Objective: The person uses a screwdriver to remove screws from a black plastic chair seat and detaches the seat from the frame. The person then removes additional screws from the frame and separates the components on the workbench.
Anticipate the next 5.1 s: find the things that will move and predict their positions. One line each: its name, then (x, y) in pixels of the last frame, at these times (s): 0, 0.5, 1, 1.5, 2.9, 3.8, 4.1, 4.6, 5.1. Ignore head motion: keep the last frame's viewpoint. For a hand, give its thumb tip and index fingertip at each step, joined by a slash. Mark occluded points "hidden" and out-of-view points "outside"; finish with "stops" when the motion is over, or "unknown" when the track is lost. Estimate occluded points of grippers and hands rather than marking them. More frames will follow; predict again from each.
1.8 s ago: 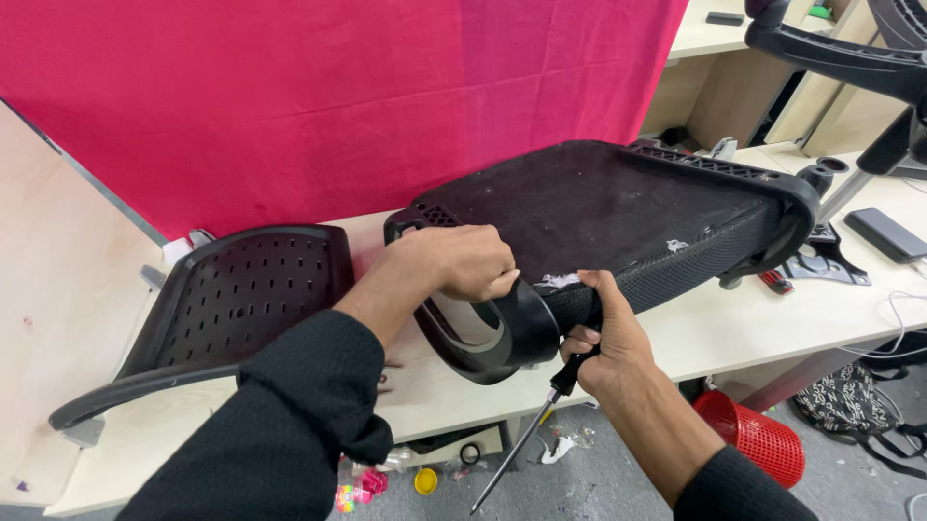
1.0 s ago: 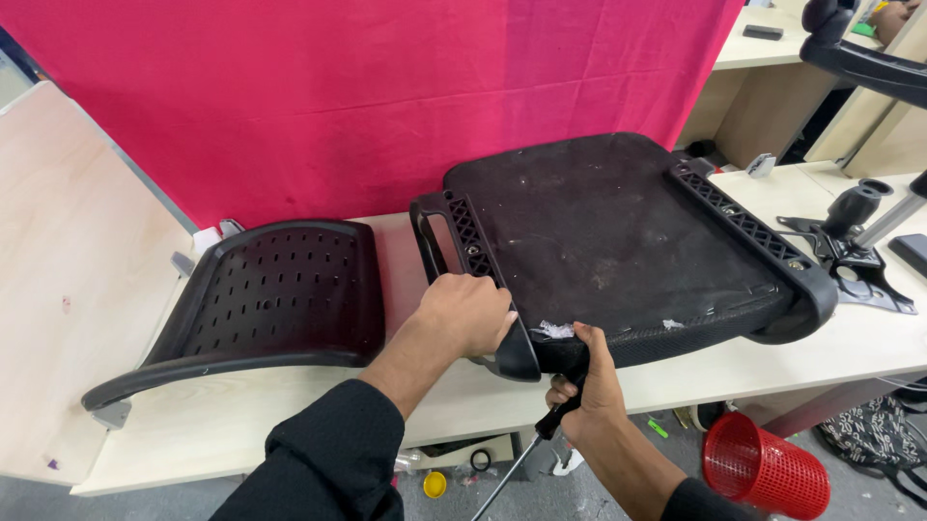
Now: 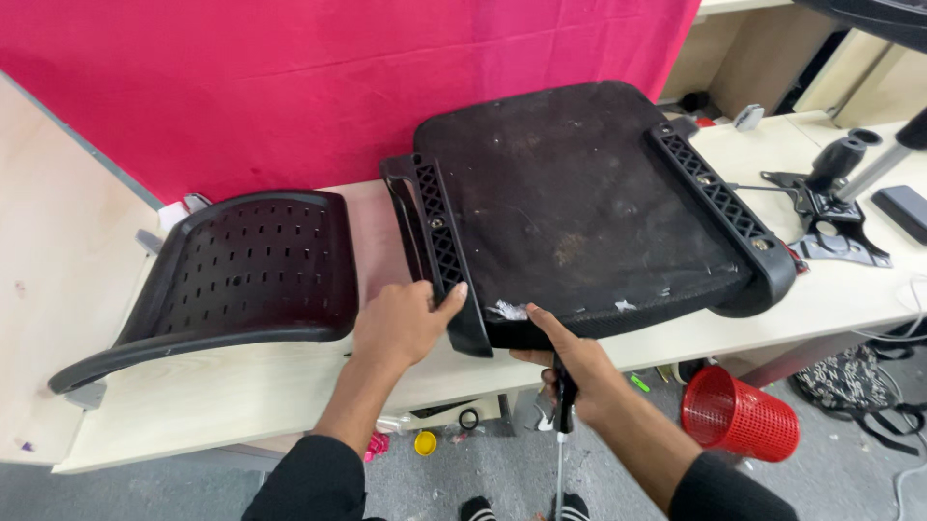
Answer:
black chair seat with armrests: (577, 217) (557, 236) stops
black-handled screwdriver: (562, 431) (570, 274) (496, 241) (467, 231) (456, 254) (442, 238) (434, 266) (459, 229) (453, 222)
left hand: (460, 293)/(425, 322) (459, 309)/(453, 297) (468, 308)/(456, 297) (469, 303)/(456, 294) (474, 310)/(462, 305) (475, 322)/(463, 310) (470, 317)/(461, 308) (472, 315)/(457, 308) (465, 310)/(456, 300)
right hand: (533, 315)/(534, 352) (611, 201)/(608, 193) (511, 155)/(516, 146) (449, 140)/(454, 125) (440, 81)/(438, 140) (440, 107)/(426, 147) (441, 101)/(428, 174) (483, 83)/(464, 130) (438, 159)/(457, 128)

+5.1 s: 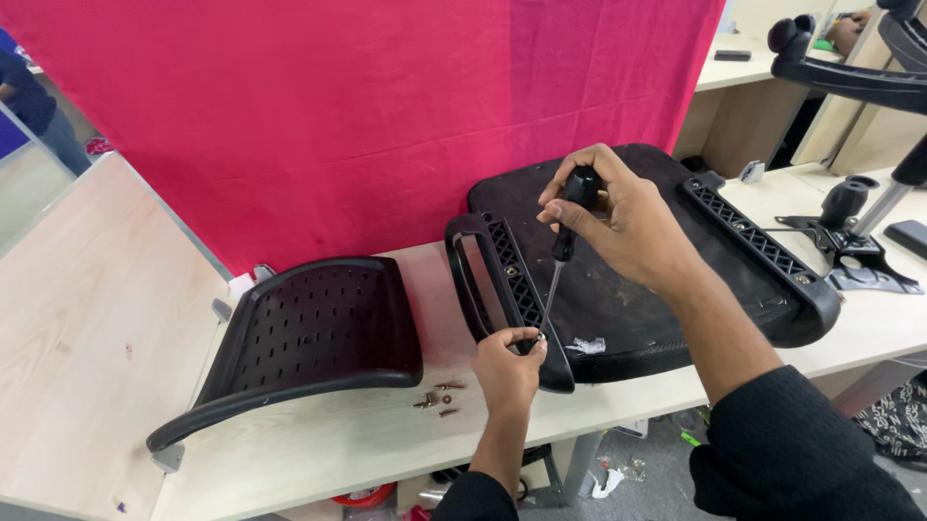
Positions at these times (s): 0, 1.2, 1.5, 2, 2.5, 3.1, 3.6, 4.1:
black-handled screwdriver: (562, 252) (561, 276) (541, 282) (564, 276) (556, 270) (540, 286) (563, 259) (588, 253)
left hand: (544, 343)/(534, 336) (552, 343)/(535, 328) (557, 357)/(537, 338) (555, 348)/(541, 338) (558, 350)/(543, 338) (562, 351)/(548, 345) (558, 343)/(545, 336) (554, 344)/(542, 332)
right hand: (551, 205)/(563, 183) (557, 192)/(549, 220) (533, 207)/(532, 240) (576, 175)/(571, 215) (538, 175)/(568, 211) (518, 189)/(537, 235) (573, 147)/(556, 197) (607, 155)/(628, 194)

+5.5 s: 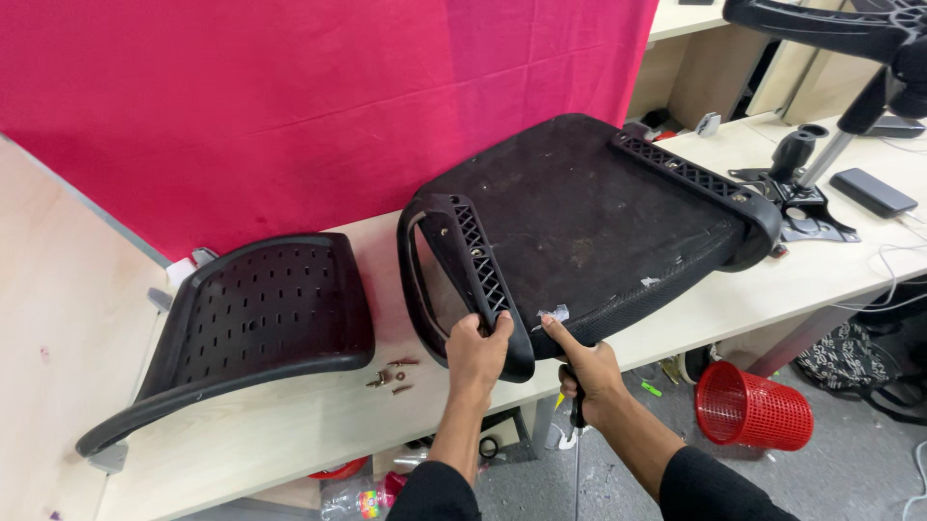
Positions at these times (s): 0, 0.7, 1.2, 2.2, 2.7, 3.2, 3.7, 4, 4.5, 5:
black chair seat with armrests: (577, 232) (591, 238) (577, 227) (561, 237) (574, 241) (573, 257) (577, 258) (577, 247) (581, 226) (592, 214)
black-handled screwdriver: (577, 420) (571, 417) (577, 404) (567, 442) (550, 426) (563, 419) (585, 404) (591, 411) (619, 399) (643, 412)
left hand: (508, 313)/(503, 337) (512, 298)/(510, 324) (522, 297)/(515, 314) (539, 342)/(530, 356) (533, 311)/(501, 325) (521, 301)/(517, 297) (526, 282)/(511, 276) (520, 305)/(511, 291) (545, 285)/(522, 273) (557, 297)/(541, 272)
right hand: (546, 321)/(563, 350) (562, 307)/(571, 335) (564, 297)/(575, 319) (568, 353)/(570, 372) (572, 320)/(571, 338) (566, 301)/(572, 322) (565, 274)/(573, 299) (570, 286)/(579, 315) (592, 270)/(600, 302) (609, 273)/(615, 316)

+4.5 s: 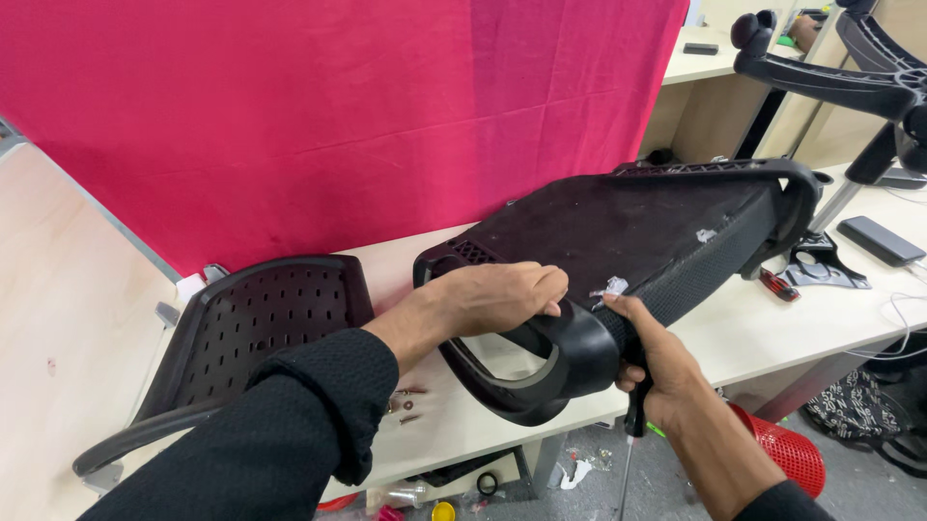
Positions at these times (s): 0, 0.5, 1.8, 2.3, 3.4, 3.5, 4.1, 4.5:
black chair seat with armrests: (616, 253) (624, 247) (594, 270) (590, 266) (594, 290) (599, 288) (606, 297) (611, 296)
black-handled screwdriver: (633, 431) (658, 447) (592, 469) (593, 475) (594, 505) (594, 503) (598, 485) (598, 486)
left hand: (562, 311)/(540, 298) (576, 324)/(560, 298) (507, 323)/(511, 351) (528, 335)/(475, 342) (508, 302)/(502, 321) (511, 302)/(503, 323) (532, 347)/(530, 335) (535, 344)/(520, 339)
right hand: (610, 298)/(616, 331) (627, 302)/(631, 346) (588, 355)/(595, 378) (584, 361)/(589, 387) (543, 378)/(556, 408) (544, 378)/(554, 405) (550, 377)/(563, 402) (550, 371)/(562, 400)

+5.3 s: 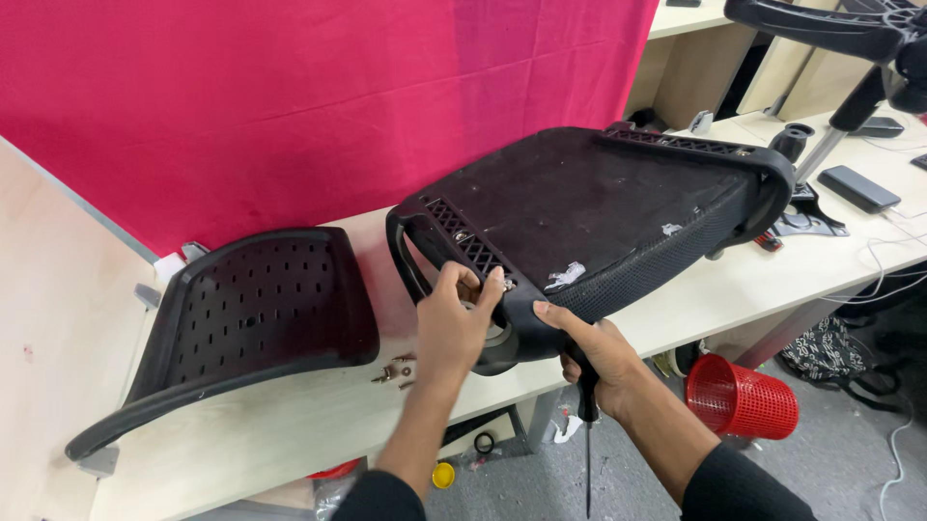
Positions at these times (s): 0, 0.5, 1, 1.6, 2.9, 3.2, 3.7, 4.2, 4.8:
black chair seat with armrests: (582, 224) (572, 237) (571, 228) (559, 230) stops
black-handled screwdriver: (588, 418) (566, 449) (648, 456) (615, 244) (504, 201) (512, 196) (513, 195) (514, 202) (517, 203)
left hand: (502, 269)/(479, 291) (500, 300)/(502, 307) (509, 283)/(502, 286) (508, 281)/(509, 295) (505, 273)/(502, 294) (503, 271)/(503, 287) (501, 271)/(501, 289) stops
right hand: (543, 308)/(558, 342) (555, 326)/(557, 368) (564, 333)/(585, 376) (706, 115)/(728, 168) (494, 135)/(465, 110) (494, 118)/(481, 77) (506, 107)/(489, 81) (520, 128)/(506, 88) (526, 141)/(512, 91)

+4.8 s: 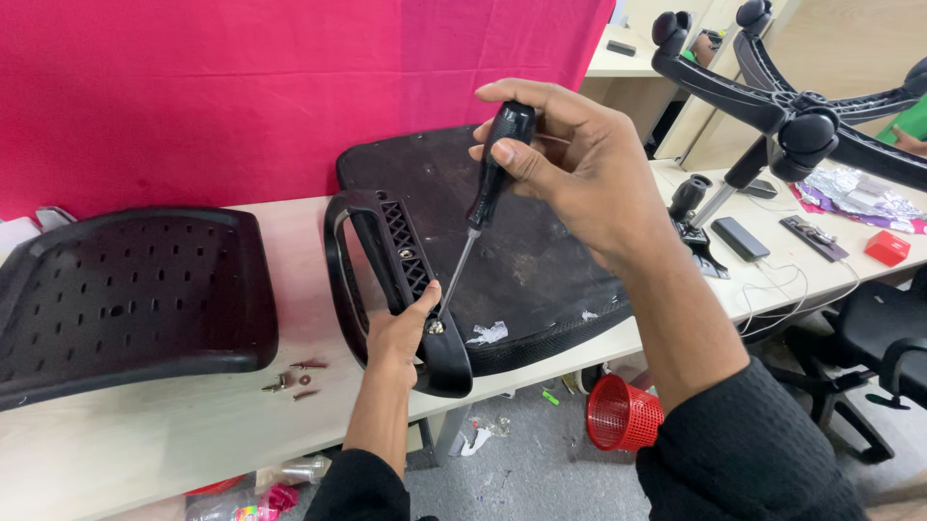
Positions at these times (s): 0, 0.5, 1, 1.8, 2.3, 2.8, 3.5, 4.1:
black-handled screwdriver: (477, 221) (477, 220) (476, 224) (476, 214) (480, 216) (482, 221) (468, 218) (457, 216)
right hand: (495, 156)/(486, 98) (481, 139)/(479, 93) (462, 145)/(477, 88) (495, 138)/(470, 98) (508, 133)/(487, 89) (515, 143)/(494, 105) (476, 141)/(464, 96) (443, 139)/(435, 84)

